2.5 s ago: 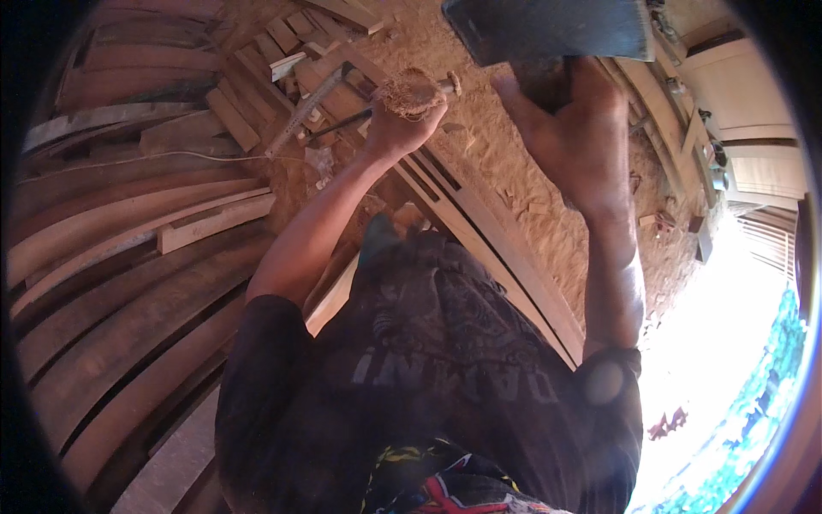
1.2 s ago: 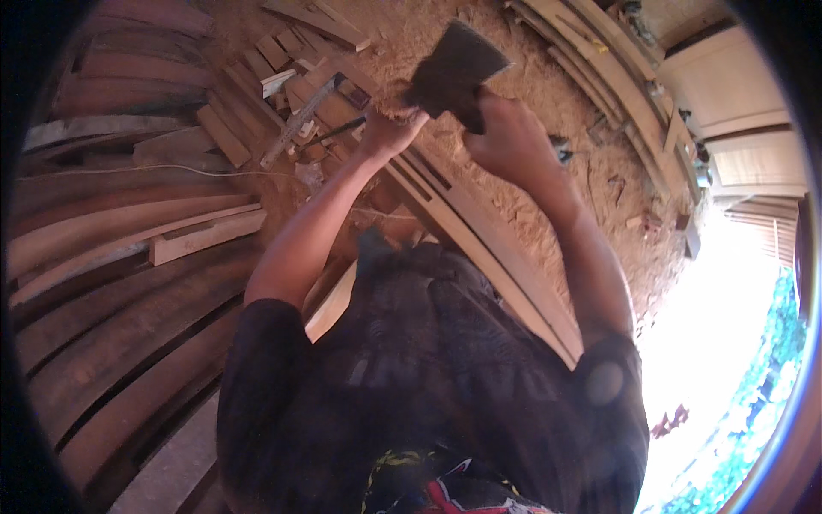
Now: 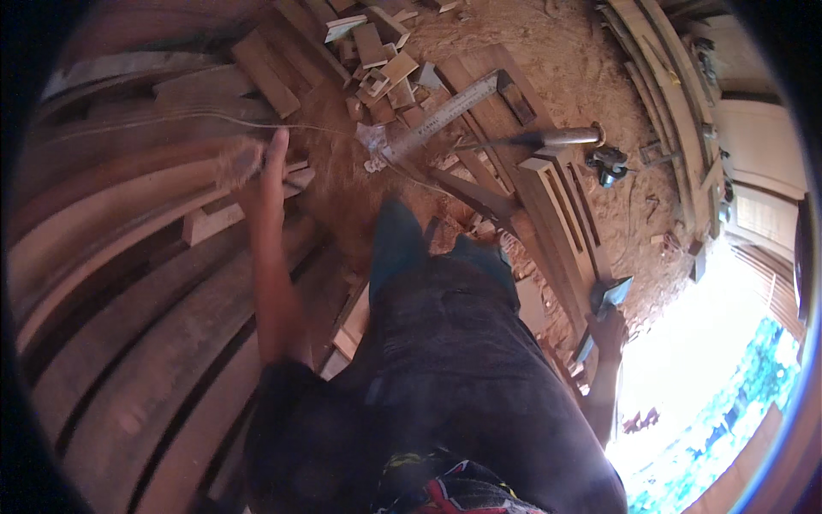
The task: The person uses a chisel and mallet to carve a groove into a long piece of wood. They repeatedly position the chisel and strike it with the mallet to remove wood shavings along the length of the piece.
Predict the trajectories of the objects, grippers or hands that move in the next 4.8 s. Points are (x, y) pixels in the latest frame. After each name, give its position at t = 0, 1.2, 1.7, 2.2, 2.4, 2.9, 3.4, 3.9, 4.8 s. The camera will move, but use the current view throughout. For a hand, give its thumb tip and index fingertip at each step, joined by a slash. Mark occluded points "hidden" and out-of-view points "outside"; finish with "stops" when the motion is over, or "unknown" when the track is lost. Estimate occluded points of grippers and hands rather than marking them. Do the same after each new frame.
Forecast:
wide flat chisel with frayed handle: (244, 167) (235, 85) outside outside (590, 25) (491, 101) (482, 90) (457, 87) (512, 107)
long narrow chisel with mushroomed wooden handle: (533, 137) (533, 137) (533, 137) (533, 137) (533, 137) (533, 137) (569, 121) (702, 191) (730, 259)
left hand: (279, 133)/(273, 147) (243, 93)/(239, 82) outside outside/(544, 2) (533, 16)/(554, 28) (559, 102)/(562, 116) (576, 135)/(561, 135) (666, 164)/(661, 207) (744, 309)/(735, 322)
right hand: (588, 318)/(606, 310) (589, 320)/(592, 322) (544, 191)/(549, 197) (557, 24)/(533, 4) (575, 45)/(563, 40) (465, 136)/(463, 126) (464, 110)/(442, 111) (441, 98)/(409, 98) (508, 114)/(469, 119)

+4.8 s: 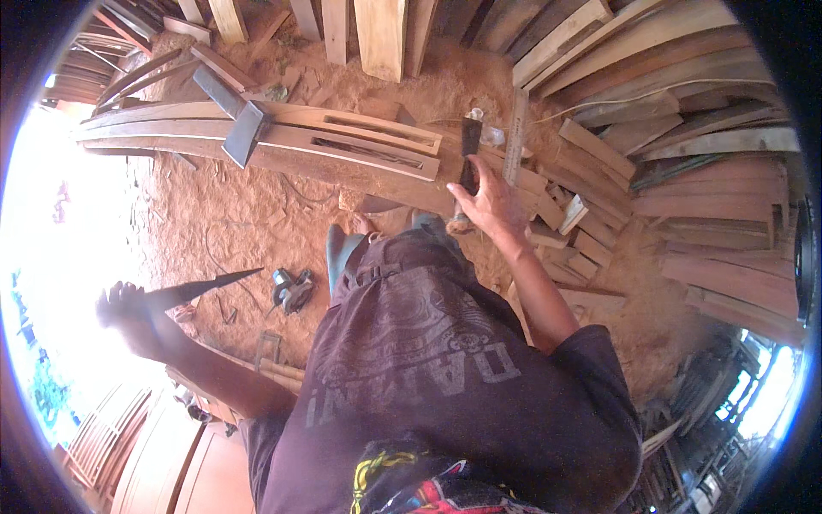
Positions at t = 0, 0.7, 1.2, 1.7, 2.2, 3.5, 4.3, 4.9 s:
square-headed metal mallet: (236, 118) (236, 118) (275, 108) (393, 111) (398, 124) (512, 197) (590, 211) (645, 246)
wide flat chisel with frayed handle: (467, 177) (431, 188) stops
long narrow chisel with mushroomed wooden handle: (177, 294) (128, 248) (121, 257) (177, 175) (201, 159) (192, 99) (254, 79) (260, 96)
left hand: (110, 307)/(105, 290) (82, 259)/(89, 254) (100, 277)/(104, 276) (204, 174)/(193, 160) (248, 141)/(243, 103) (162, 36)/(159, 65) (276, 20)/(259, 47) (289, 34)/(282, 56)
right hand: (451, 184)/(472, 158) (403, 104)/(392, 88) (296, 91)/(279, 89) (385, 142)/(414, 110) (404, 180)/(426, 121) (487, 177)/(496, 190) (560, 193)/(564, 203) (620, 209)/(626, 210)

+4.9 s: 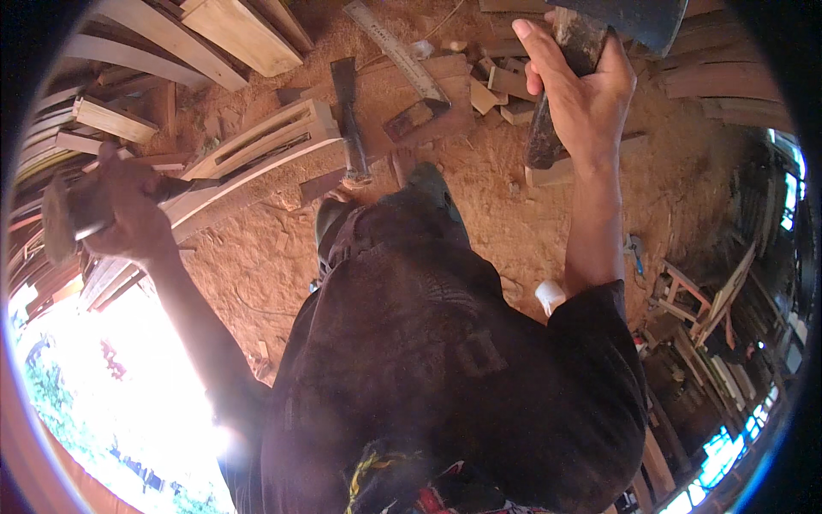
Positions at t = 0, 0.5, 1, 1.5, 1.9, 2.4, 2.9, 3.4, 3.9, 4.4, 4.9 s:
square-headed metal mallet: (584, 45) (105, 229) hidden hidden (207, 4) (524, 79) (468, 81) (453, 73) (410, 56) (62, 238) (237, 100)
long narrow chisel with mushroomed wooden handle: (135, 197) (131, 139) (142, 116) (144, 111) (138, 141) (123, 213) (105, 241) (108, 240) (122, 224) (137, 181) (145, 167)
left hand: (111, 148)/(122, 162) (146, 113)/(136, 113) (154, 101)/(145, 90) (145, 94)/(141, 92) (153, 106)/(154, 120) (109, 179)/(117, 176) (87, 205)/(92, 223) (104, 195)/(107, 221) (125, 183)/(129, 201) (150, 149)/(144, 159) (157, 140)/(149, 129)
right hand: (522, 23)/(537, 21) (127, 108)/(149, 74) unknown

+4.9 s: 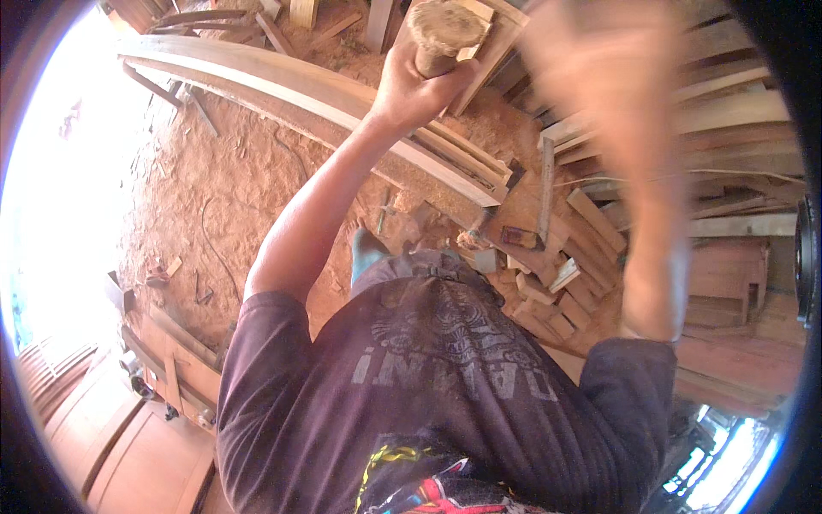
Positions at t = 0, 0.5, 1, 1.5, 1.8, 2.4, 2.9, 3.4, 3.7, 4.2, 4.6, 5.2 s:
square-headed metal mallet: (547, 138) (558, 191) (526, 232) (523, 219) stops
long narrow chisel with mushroomed wooden handle: (433, 62) (417, 71) (392, 84) (397, 57) (474, 102) (472, 95) (471, 88) (458, 78) (502, 170) (486, 130) (506, 166) (484, 115)
left hand: (479, 75)/(469, 57) (456, 68)/(441, 80) (437, 77)/(420, 86) (439, 83)/(431, 74) (481, 113)/(475, 99) (467, 99)/(467, 87) (417, 144)/(415, 82) (386, 147)/(389, 94) (391, 150)/(394, 96) (383, 153)/(393, 100) (388, 151)/(393, 98) (396, 142)/(401, 91)
right hand: (613, 27)/(623, 0) (531, 209)/(539, 205) (504, 252)/(531, 249) (366, 9)/(384, 22) (417, 55)/(427, 77) (376, 11)/(391, 32) (458, 1)/(453, 37) (491, 34)/(490, 65) (620, 175)/(604, 195) (596, 110)/(585, 125) (663, 186)/(616, 139) (594, 67)/(571, 102)

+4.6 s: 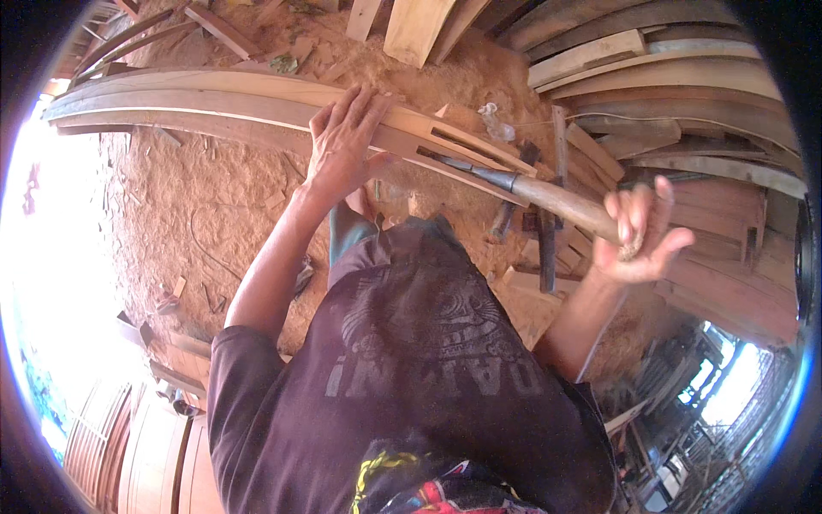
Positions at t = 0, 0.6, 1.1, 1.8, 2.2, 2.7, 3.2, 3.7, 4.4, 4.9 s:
square-headed metal mallet: (546, 234) (546, 234) (546, 234) (546, 234) (546, 234) (545, 214) (634, 216) (405, 84) (384, 92) (447, 96)
long narrow chisel with mushroomed wooden handle: (539, 193) (536, 177) (547, 183) (610, 231) (366, 93) (364, 99) (362, 147) (361, 131) (366, 123) (336, 126)
left hand: (390, 157)/(386, 95) (397, 144)/(395, 85) (389, 151)/(389, 94) (490, 189)/(504, 89) (458, 63)/(428, 100) (418, 56)/(402, 98) (420, 103)/(397, 142) (405, 91)/(397, 126) (417, 78)/(411, 103) (392, 81)/(387, 100)
right hand: (693, 236)/(659, 184) (674, 149)/(642, 192) (676, 199)/(649, 221) (769, 306)/(732, 297) (568, 214)/(583, 203) (530, 240)/(536, 231) (579, 208)/(581, 205) (537, 93)/(543, 51) (540, 110)/(527, 52) (572, 132)/(550, 62)

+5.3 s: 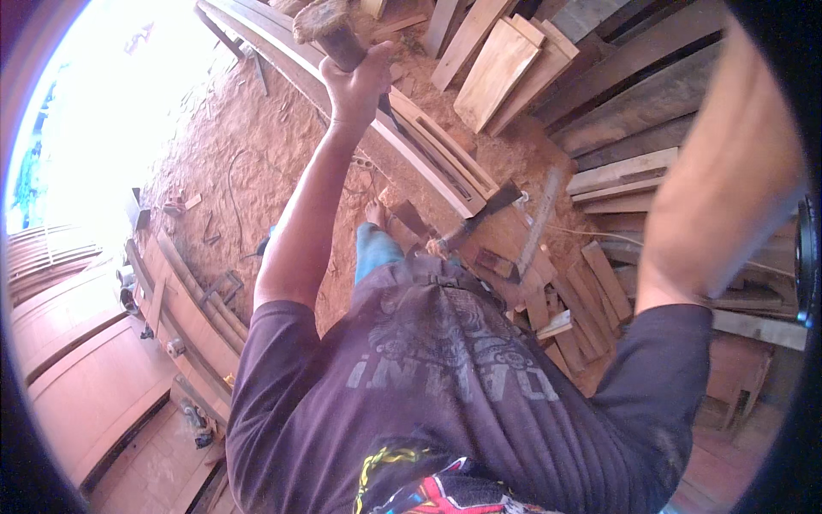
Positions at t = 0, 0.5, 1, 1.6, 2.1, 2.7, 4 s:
square-headed metal mallet: outside (674, 42) (480, 67) (511, 178) (493, 187) (543, 201) (566, 178)
long narrow chisel with mushroomed wooden handle: (352, 60) (361, 61) (376, 67) (456, 167) (382, 50) (377, 56) (409, 71)
left hand: (386, 41)/(381, 59) (400, 48)/(395, 62) (411, 63)/(403, 56) (445, 133)/(440, 124) (426, 25)/(405, 47) (410, 23)/(394, 44) (453, 65)/(439, 70)
right hand: (503, 16)/outside (544, 6)/outside (473, 115)/(485, 86) (457, 211)/(478, 200) (460, 206)/(477, 199) (505, 213)/(518, 216) (528, 190)/(542, 191)

